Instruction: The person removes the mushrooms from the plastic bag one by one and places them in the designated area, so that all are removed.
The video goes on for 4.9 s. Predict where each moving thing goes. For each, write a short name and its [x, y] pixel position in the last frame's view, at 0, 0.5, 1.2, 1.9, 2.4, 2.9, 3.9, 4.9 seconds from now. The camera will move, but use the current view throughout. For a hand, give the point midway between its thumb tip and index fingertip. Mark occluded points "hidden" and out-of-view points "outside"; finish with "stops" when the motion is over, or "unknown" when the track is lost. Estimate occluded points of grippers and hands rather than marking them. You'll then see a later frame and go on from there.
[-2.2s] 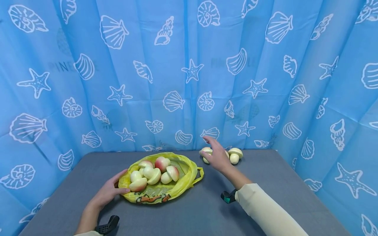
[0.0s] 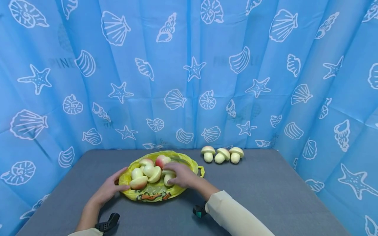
cream mushroom with reddish cap: [169, 177] [169, 180] [174, 170] [193, 155] [203, 149] [215, 146] [239, 152] [251, 164]
right hand: [168, 175] [167, 180] [174, 168] [191, 153] [203, 147] [215, 146] [240, 150] [253, 163]

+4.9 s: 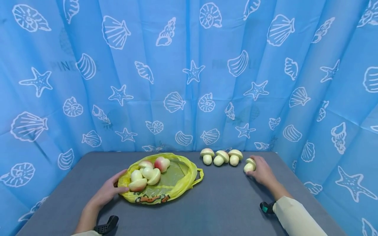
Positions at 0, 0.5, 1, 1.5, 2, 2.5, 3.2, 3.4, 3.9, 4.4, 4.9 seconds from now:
cream mushroom with reddish cap: [250, 166] [251, 165] [249, 161] [248, 160] stops
right hand: [252, 165] [254, 164] [253, 160] [252, 159] [251, 159] [251, 159] [250, 157] [251, 157] [251, 157] [250, 152] [235, 149]

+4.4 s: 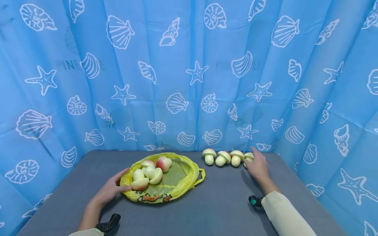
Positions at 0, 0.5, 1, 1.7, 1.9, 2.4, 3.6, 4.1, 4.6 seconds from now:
cream mushroom with pink-tipped cap: [154, 174] [154, 174] [154, 174] [154, 174] [154, 174] [154, 174] [156, 177] [164, 180] [169, 179]
right hand: [252, 153] [237, 150] [216, 153] [193, 159] [187, 159] [173, 161] [156, 176] [164, 176] [171, 173]

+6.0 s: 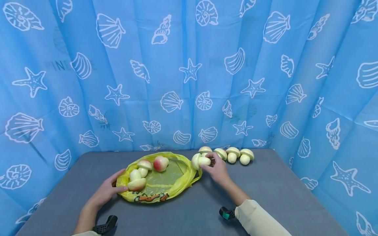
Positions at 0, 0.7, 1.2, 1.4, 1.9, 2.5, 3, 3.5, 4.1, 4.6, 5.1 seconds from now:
cream mushroom with pink-tipped cap: [200, 162] [211, 167] stops
right hand: [207, 161] [218, 167] [220, 170] [220, 170] [220, 170] [220, 166] [217, 158] [207, 152] [195, 151] [184, 152] [171, 155]

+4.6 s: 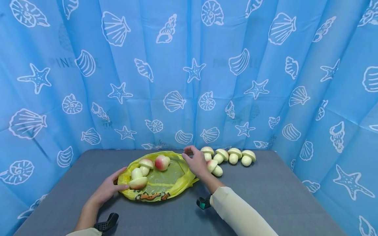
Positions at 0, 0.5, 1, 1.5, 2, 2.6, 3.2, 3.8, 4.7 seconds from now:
cream mushroom with bright red cap: [162, 163] [162, 163] [161, 163] [162, 168] [163, 170] [164, 172] [168, 169] [180, 162] [202, 157]
right hand: [186, 152] [173, 155] [163, 160] [163, 168] [164, 171] [165, 173] [166, 170] [179, 161] [202, 156]

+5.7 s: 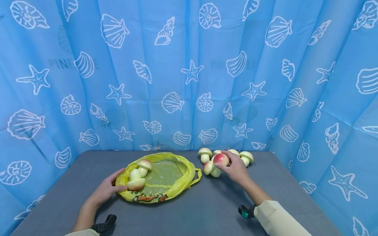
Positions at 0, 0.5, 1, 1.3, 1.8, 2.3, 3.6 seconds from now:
cream mushroom with bright red cap: [221, 160] [227, 167] [229, 169] [228, 169] stops
right hand: [222, 158] [228, 164] [231, 167] [231, 167] [231, 166] [232, 167] [230, 161]

